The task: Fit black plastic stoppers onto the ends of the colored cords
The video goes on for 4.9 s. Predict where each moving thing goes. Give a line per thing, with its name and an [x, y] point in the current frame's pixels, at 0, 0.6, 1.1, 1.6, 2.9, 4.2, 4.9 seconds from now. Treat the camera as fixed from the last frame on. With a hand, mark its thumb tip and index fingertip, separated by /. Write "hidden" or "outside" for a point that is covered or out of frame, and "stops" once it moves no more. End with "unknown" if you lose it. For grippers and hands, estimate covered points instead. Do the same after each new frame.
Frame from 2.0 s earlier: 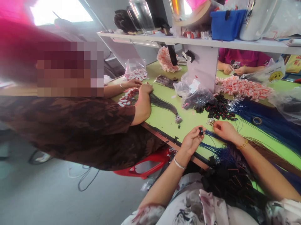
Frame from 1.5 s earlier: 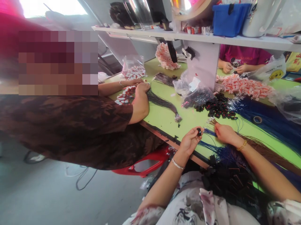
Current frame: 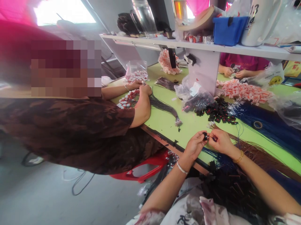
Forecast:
black plastic stopper: [205, 136] [207, 138] [207, 137] [208, 137] [211, 136] [212, 136] [210, 138]
left hand: [205, 136]/[206, 133] [209, 137]/[208, 135] [209, 136]/[208, 134] [209, 136]/[208, 134] [210, 135]/[211, 132] [214, 137]/[213, 134] [212, 137]/[210, 135]
right hand: [210, 138]/[212, 141] [210, 138]/[211, 142] [221, 128]/[221, 129] [219, 125]/[219, 127] [215, 135]/[216, 139] [215, 136]/[217, 142] [240, 118]/[240, 121]

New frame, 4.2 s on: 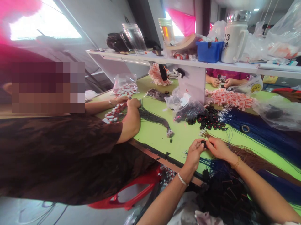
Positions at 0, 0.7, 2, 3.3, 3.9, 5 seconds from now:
black plastic stopper: [204, 144] [202, 146] [220, 143] [212, 149] [211, 149] [208, 146]
looped dark cord with black stopper: hidden hidden hidden hidden [258, 142] [245, 139]
left hand: [206, 144]/[204, 141] [204, 145]/[202, 142] [220, 139]/[221, 142] [215, 139]/[216, 141] [215, 139]/[215, 141] [210, 138]/[211, 138]
right hand: [207, 143]/[209, 148] [228, 123]/[229, 126] [227, 143]/[226, 146] [253, 139]/[252, 141] [264, 147]/[262, 149] [248, 139]/[247, 141]

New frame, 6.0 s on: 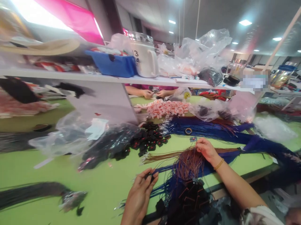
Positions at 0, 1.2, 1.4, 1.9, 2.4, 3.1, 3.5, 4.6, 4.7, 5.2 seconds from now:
looped dark cord with black stopper: [193, 139] [189, 139] [189, 137] [190, 137] [189, 137] [180, 139] stops
left hand: [152, 175]/[150, 170] [154, 173]/[151, 171] [154, 174]/[150, 171] [153, 173]/[149, 171] [153, 174]/[151, 171] [154, 173]/[151, 170] [151, 173]/[152, 168] [163, 175]/[166, 167] [137, 162]/[142, 156] [134, 152]/[133, 150]
right hand: [197, 145]/[197, 144] [191, 138]/[191, 139] [192, 138]/[192, 139] [192, 137]/[191, 139] [191, 139]/[192, 136] [187, 133]/[187, 131] [166, 153]/[163, 157] unknown

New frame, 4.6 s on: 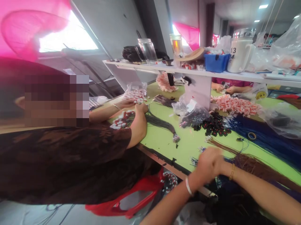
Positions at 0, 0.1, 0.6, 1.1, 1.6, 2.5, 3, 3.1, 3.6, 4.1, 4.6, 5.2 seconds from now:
black plastic stopper: hidden hidden hidden [196, 133] [199, 150] [201, 149] [202, 151] [201, 150] [198, 156] [200, 156] [202, 156] [203, 153]
blue cord with metal tip: hidden hidden hidden hidden [221, 157] [221, 159] [221, 161] [220, 160] [215, 168] [216, 168] [216, 167] hidden
left hand: [221, 160]/[224, 156] [205, 138]/[208, 135] [202, 129]/[202, 128] [197, 136]/[196, 133] [198, 150]/[201, 145] [200, 148]/[202, 144] [203, 150]/[202, 146] [203, 150]/[201, 147] [200, 154]/[199, 151] [201, 154]/[201, 151] [204, 156]/[202, 152] [204, 152]/[204, 148]

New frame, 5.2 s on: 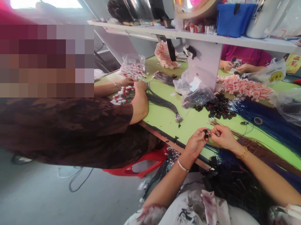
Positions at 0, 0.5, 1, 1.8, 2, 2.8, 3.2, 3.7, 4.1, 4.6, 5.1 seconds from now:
black plastic stopper: [206, 134] [206, 134] [205, 134] [209, 132] [210, 132] [212, 133] [213, 134] hidden hidden hidden hidden
black plastic stopper: hidden hidden hidden hidden hidden hidden hidden hidden hidden [207, 115] [196, 122]
left hand: [207, 133]/[207, 130] [208, 134]/[206, 130] [207, 134]/[205, 131] [210, 131]/[209, 128] [210, 131]/[210, 128] [212, 132]/[211, 129] [214, 132]/[212, 129] [259, 183]/[262, 173] [227, 142]/[230, 141] [209, 119]/[210, 115] [196, 122]/[195, 120]
right hand: [212, 134]/[214, 137] [210, 134]/[213, 137] [210, 133]/[211, 137] [216, 128]/[216, 130] [217, 132]/[217, 134] [216, 134]/[216, 136] [217, 134]/[216, 135] [217, 128]/[218, 131] [206, 141]/[208, 142] [209, 142]/[208, 143] [206, 130]/[207, 133]

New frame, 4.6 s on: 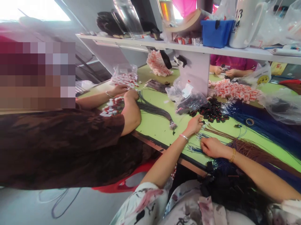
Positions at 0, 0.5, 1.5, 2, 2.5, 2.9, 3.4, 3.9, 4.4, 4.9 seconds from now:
black plastic stopper: [201, 119] [189, 128] [197, 136] [198, 138] [194, 141] [198, 139] [202, 137] stops
blue cord with metal tip: hidden [215, 144] [217, 145] [216, 147] [210, 152] [212, 151] hidden hidden hidden hidden
left hand: [203, 124]/[204, 120] [190, 128]/[189, 126] [197, 139]/[197, 131] [199, 140]/[199, 134] [195, 142]/[195, 136] [198, 138]/[198, 134] [201, 137]/[202, 133] [203, 138]/[201, 135] stops
right hand: [204, 147]/[203, 148] [200, 135]/[202, 138] [204, 139]/[204, 142] [202, 141]/[203, 145] [211, 135]/[211, 135] [208, 133]/[208, 135] [207, 139]/[209, 141] [207, 140]/[209, 142] [207, 140]/[208, 143] [218, 128]/[218, 130]

